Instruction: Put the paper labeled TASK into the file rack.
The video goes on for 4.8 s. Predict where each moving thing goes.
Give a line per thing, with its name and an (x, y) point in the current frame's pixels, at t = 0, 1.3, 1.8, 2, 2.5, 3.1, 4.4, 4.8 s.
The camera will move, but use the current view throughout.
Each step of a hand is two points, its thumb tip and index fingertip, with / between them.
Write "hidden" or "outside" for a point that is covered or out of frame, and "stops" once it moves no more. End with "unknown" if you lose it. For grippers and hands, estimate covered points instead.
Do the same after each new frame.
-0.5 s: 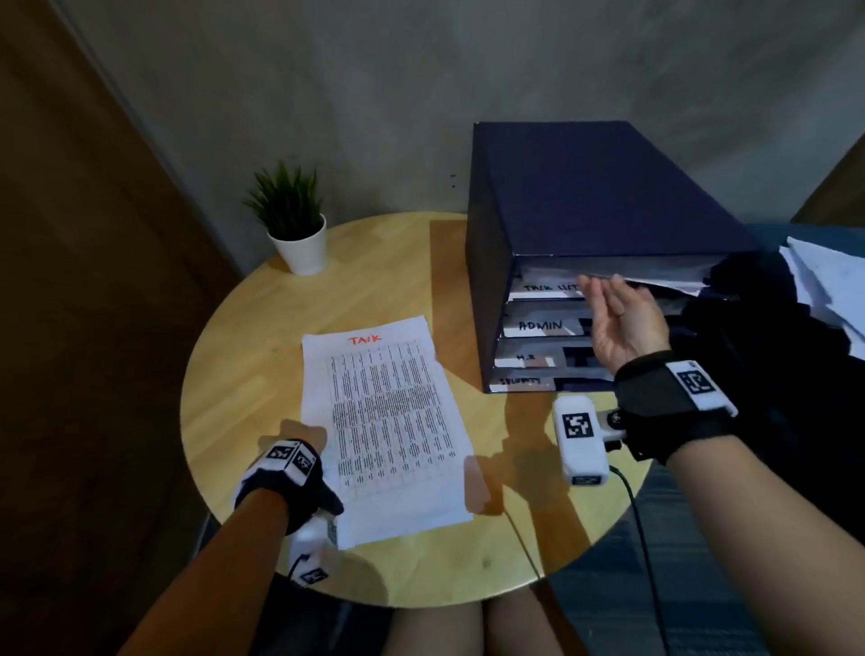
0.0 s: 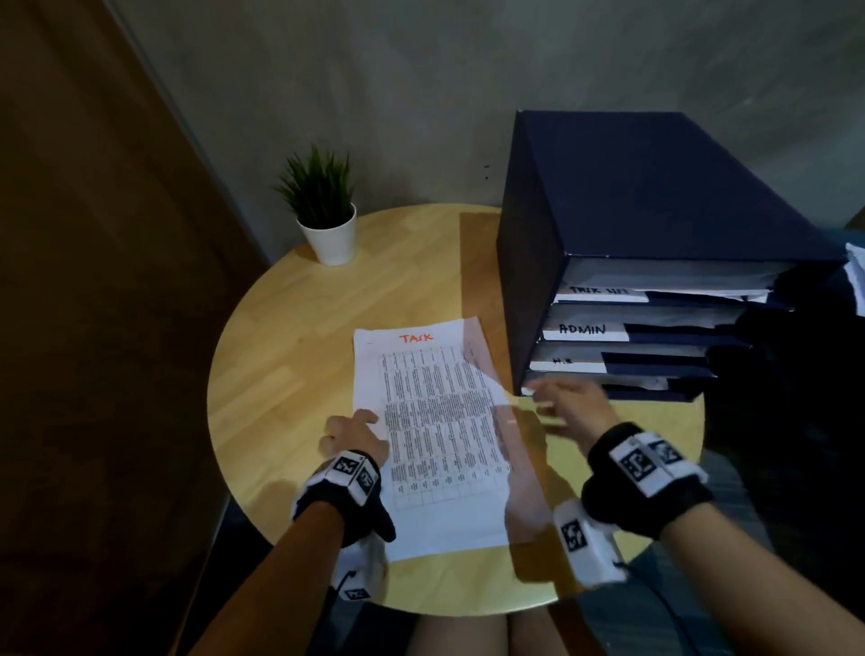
stack of printed papers labeled TASK: (432, 427) (431, 418) (506, 432) (564, 469) (680, 438) (692, 369) (693, 280) (658, 274)
left hand: (375, 441)/(370, 417) (362, 397)/(348, 382) (421, 389)/(420, 376) (481, 406)/(473, 389) (573, 378)/(553, 386) (605, 428)/(605, 401) (609, 304)/(614, 301) (606, 282)/(618, 273)
right hand: (532, 389)/(524, 390) (483, 454)/(481, 438) (569, 460)/(572, 412) (645, 486)/(629, 461) (791, 463)/(762, 462) (804, 360)/(769, 358) (700, 309)/(714, 304) (692, 290)/(699, 262)

